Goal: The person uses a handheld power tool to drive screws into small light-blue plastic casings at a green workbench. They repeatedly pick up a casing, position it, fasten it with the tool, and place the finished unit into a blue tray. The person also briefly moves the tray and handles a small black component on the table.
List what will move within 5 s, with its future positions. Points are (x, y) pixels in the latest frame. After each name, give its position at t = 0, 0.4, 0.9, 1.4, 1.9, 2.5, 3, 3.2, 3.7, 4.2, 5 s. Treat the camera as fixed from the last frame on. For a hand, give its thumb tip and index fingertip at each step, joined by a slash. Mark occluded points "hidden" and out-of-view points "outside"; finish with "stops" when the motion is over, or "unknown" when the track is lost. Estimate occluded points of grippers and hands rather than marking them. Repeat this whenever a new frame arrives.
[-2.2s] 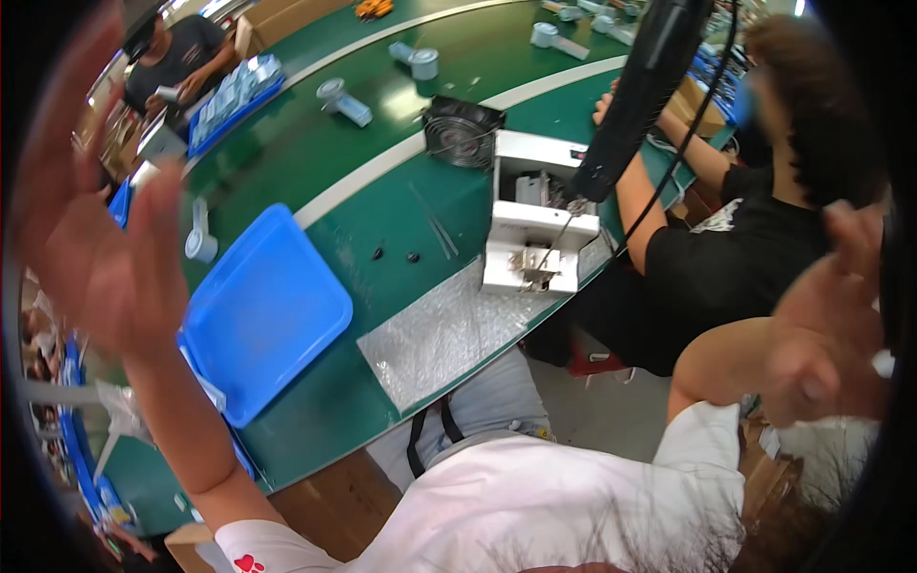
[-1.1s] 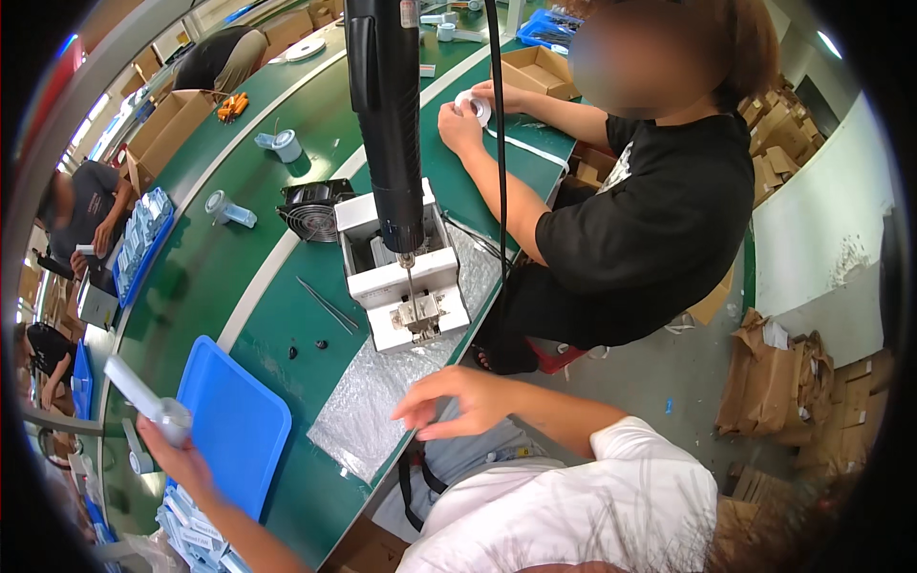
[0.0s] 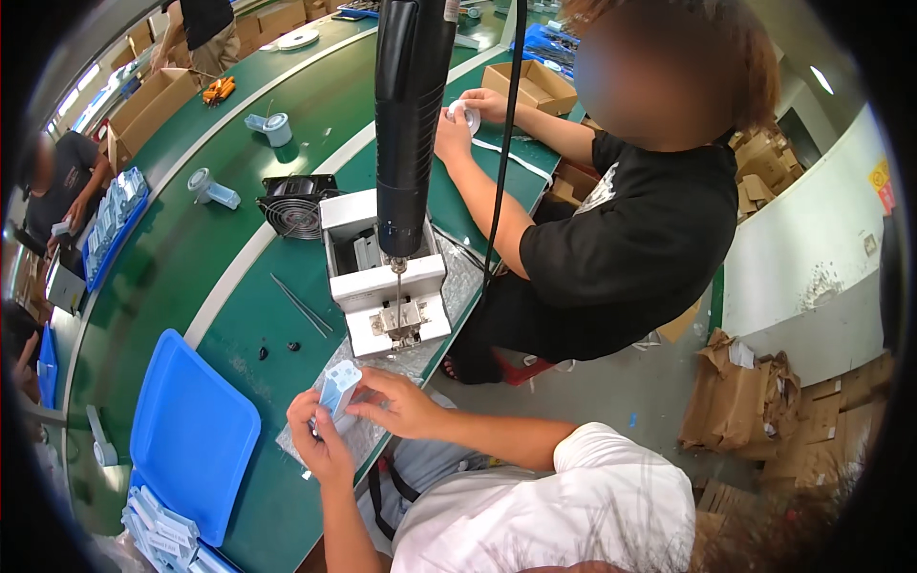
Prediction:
black electric screwdriver: (410, 115) (410, 115) (415, 121) (405, 228) (438, 267) (440, 297) (511, 214) (447, 194) (484, 268) (450, 266) (456, 279)
light-blue plastic casing: (335, 394) (336, 405) (364, 394) (384, 393) (395, 387) (407, 384) (376, 374) (381, 379) (394, 372) (404, 374) (407, 375)
left hand: (319, 411)/(320, 408) (309, 414)/(319, 406) (330, 405)/(338, 396) (341, 404)/(348, 395) (343, 406)/(351, 395) (347, 408)/(352, 395) (337, 407)/(342, 392) (340, 407)/(345, 392) (342, 408)/(346, 393) stops
right hand: (352, 413)/(341, 387) (370, 412)/(356, 384) (372, 183)/(420, 100) (475, 171)/(386, 142) (620, 254)/(419, 108) (593, 318)/(414, 210) (664, 164)/(466, 77) (522, 176)/(427, 113) (672, 253)/(466, 148) (580, 250)/(431, 161) (592, 290)/(435, 211)

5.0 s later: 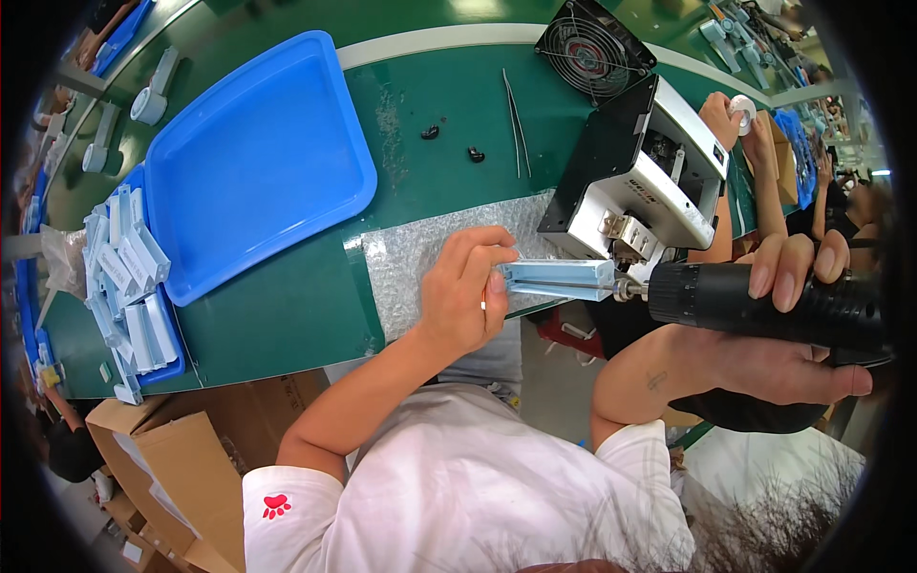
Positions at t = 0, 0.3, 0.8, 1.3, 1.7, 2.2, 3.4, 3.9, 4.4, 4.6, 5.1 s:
black electric screwdriver: (781, 304) (775, 302) (777, 300) (776, 314) (781, 312) (833, 255) (780, 306) (768, 292) (764, 314) (829, 286) (827, 145)
light-blue plastic casing: (552, 278) (553, 279) (553, 280) (554, 284) (557, 280) (556, 276) (554, 277) (551, 275) (552, 283) (562, 274) outside
left hand: (495, 270)/(509, 254) (494, 271)/(508, 256) (495, 274)/(510, 256) (499, 274)/(509, 258) (495, 268)/(507, 253) (486, 265)/(501, 253) (495, 268)/(507, 254) (496, 269)/(506, 253) (493, 271)/(507, 256) (489, 261)/(502, 247) outside/(362, 14)
right hand: (854, 423)/(831, 264) (851, 423)/(845, 262) (855, 402)/(856, 249) (840, 432)/(851, 278) (849, 413)/(864, 253) unknown

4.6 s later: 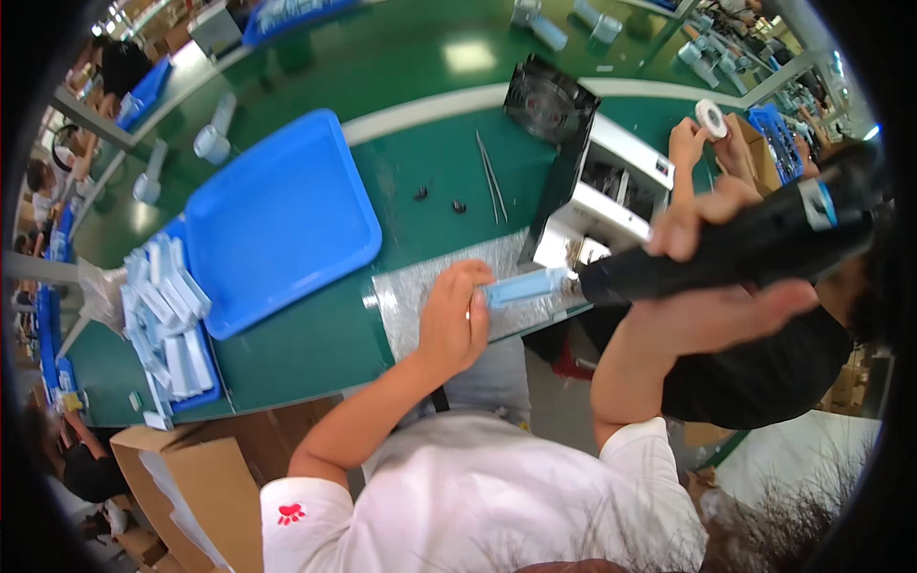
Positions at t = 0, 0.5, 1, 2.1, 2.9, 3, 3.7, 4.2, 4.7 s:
black electric screwdriver: (745, 244) (739, 123) (600, 8) (729, 82) (751, 214) (733, 262) (662, 220) (698, 230) (800, 218)
light-blue plastic casing: (519, 289) (397, 76) hidden (450, 38) stops
light-blue plastic casing: (149, 175) (149, 175) (149, 175) (319, 186) (497, 286) (500, 291) (489, 294) (473, 299) (459, 276)
left hand: (475, 292)/(484, 280) (354, 80)/(359, 95) (384, 46)/(360, 38) (294, 204)/(296, 200) (464, 297)/(469, 282) (465, 298)/(474, 284) (458, 305)/(463, 287) (451, 307)/(457, 291) (434, 291)/(440, 273)
right hand: (826, 338)/(775, 165) (638, 176)/(674, 132) (572, 158)/(623, 104) (714, 71)/(722, 61) (796, 237)/(746, 169) (825, 306)/(734, 196) (784, 303)/(675, 159) (696, 270)/(645, 182) (830, 273)/(755, 166)

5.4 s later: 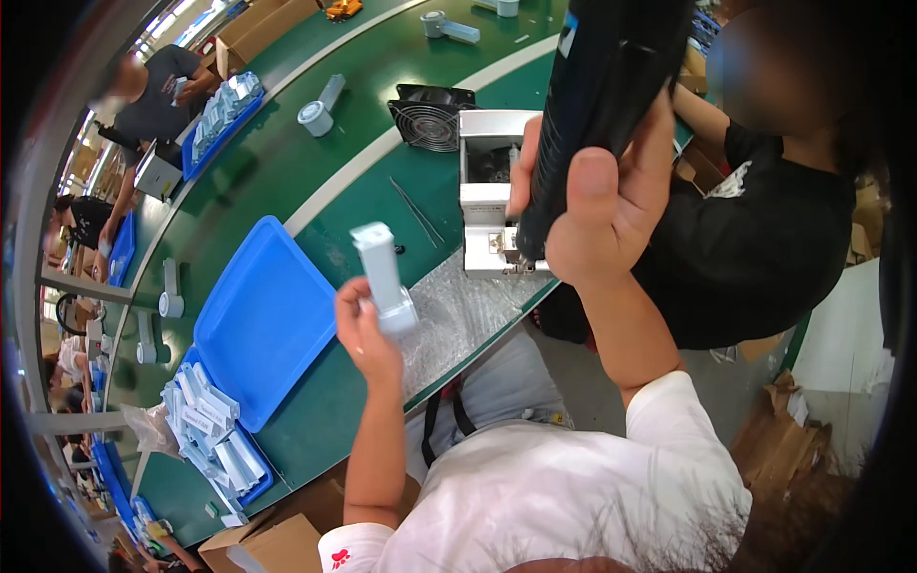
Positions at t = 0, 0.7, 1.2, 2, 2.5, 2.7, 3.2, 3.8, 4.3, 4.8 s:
black electric screwdriver: (602, 100) (576, 202) (547, 194) (562, 154) (586, 197) (594, 189) (585, 104) (583, 186) (551, 188) (589, 210)
light-blue plastic casing: (384, 279) (457, 299) (466, 308) (440, 315) (470, 314) (469, 311) (465, 306) (479, 305) (480, 308) (487, 309)
left hand: (354, 299)/(358, 277) (431, 322)/(433, 308) (430, 327)/(436, 312) (427, 327)/(432, 312) (435, 328)/(440, 314) (434, 325)/(440, 314) (436, 322)/(441, 309) (439, 327)/(444, 311) stops
right hand: (561, 149)/(613, 45) (748, 288)/(543, 116) (702, 246)/(506, 171) (653, 240)/(516, 159) (708, 236)/(550, 169) (699, 228)/(540, 168) (624, 132)/(583, 66) (755, 232)/(537, 130) (686, 206)/(515, 140) (718, 247)/(553, 162)

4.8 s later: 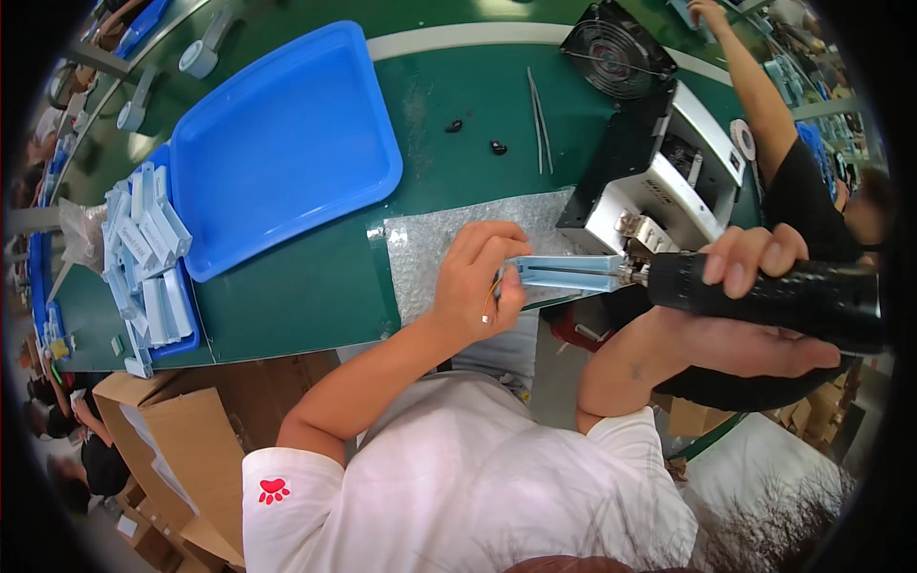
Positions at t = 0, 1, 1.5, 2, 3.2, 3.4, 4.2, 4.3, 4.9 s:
black electric screwdriver: (774, 294) (804, 251) (826, 249) (841, 236) (769, 274) (766, 279) (838, 252) (834, 266) (792, 291)
light-blue plastic casing: (562, 272) outside stops
light-blue plastic casing: (205, 47) (205, 47) (218, 5) (507, 185) (551, 272) (551, 275) (541, 252) (547, 255) (558, 266)
left hand: (511, 267)/(522, 250) outside (226, 16)/(207, 16) (457, 194)/(458, 190) (513, 269)/(524, 251) (512, 269)/(523, 251) (499, 258)/(514, 241) (503, 259)/(518, 242) (507, 262)/(525, 246)
right hand: (818, 396)/(792, 241) (833, 268)/(837, 223) (878, 302)/(841, 202) unknown

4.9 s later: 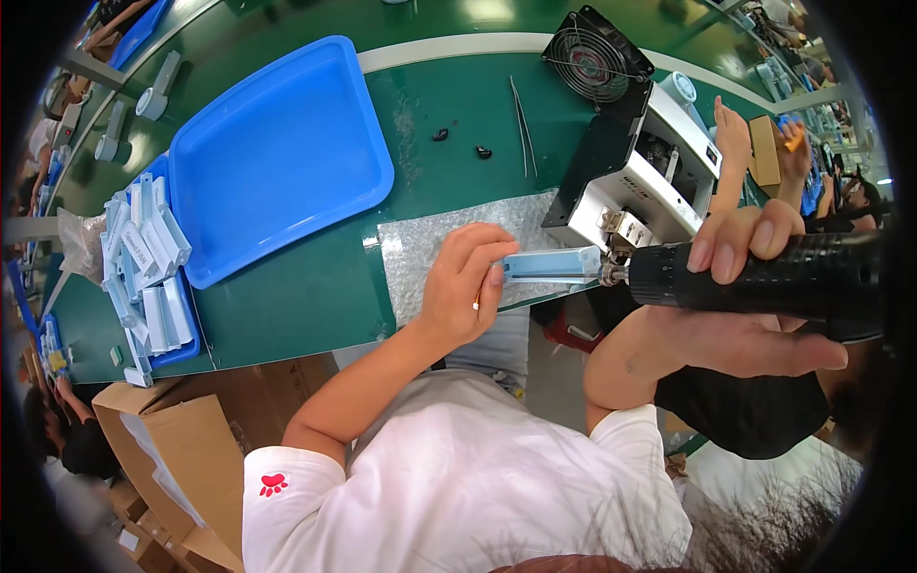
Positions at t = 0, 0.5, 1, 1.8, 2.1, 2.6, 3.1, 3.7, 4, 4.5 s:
black electric screwdriver: (767, 275) (752, 281) (752, 297) (803, 261) (782, 299) (757, 265) (733, 291) (798, 250) (790, 213) (816, 230)
light-blue plastic casing: (545, 266) (544, 272) (537, 273) (533, 261) (540, 265) (544, 268) (548, 275) (375, 9) outside outside
light-blue plastic casing: (156, 92) (156, 92) (156, 92) (156, 92) (156, 92) (156, 92) (156, 92) (156, 92) (156, 92) (191, 65)
left hand: (495, 263)/(512, 248) (495, 267)/(513, 252) (491, 270)/(510, 253) (488, 263)/(506, 246) (490, 264)/(508, 248) (491, 265)/(511, 250) (493, 262)/(513, 245) (348, 43)/(357, 47) outside (201, 69)/(181, 66)
right hand: (828, 395)/(835, 207) (817, 391)/(828, 207) (806, 376)/(817, 216) (847, 343)/(796, 203) (835, 407)/(845, 256) (820, 374)/(764, 214) (800, 400)/(810, 234) (843, 309)/(818, 201) (844, 286)/(788, 178) (868, 308)/(844, 166)

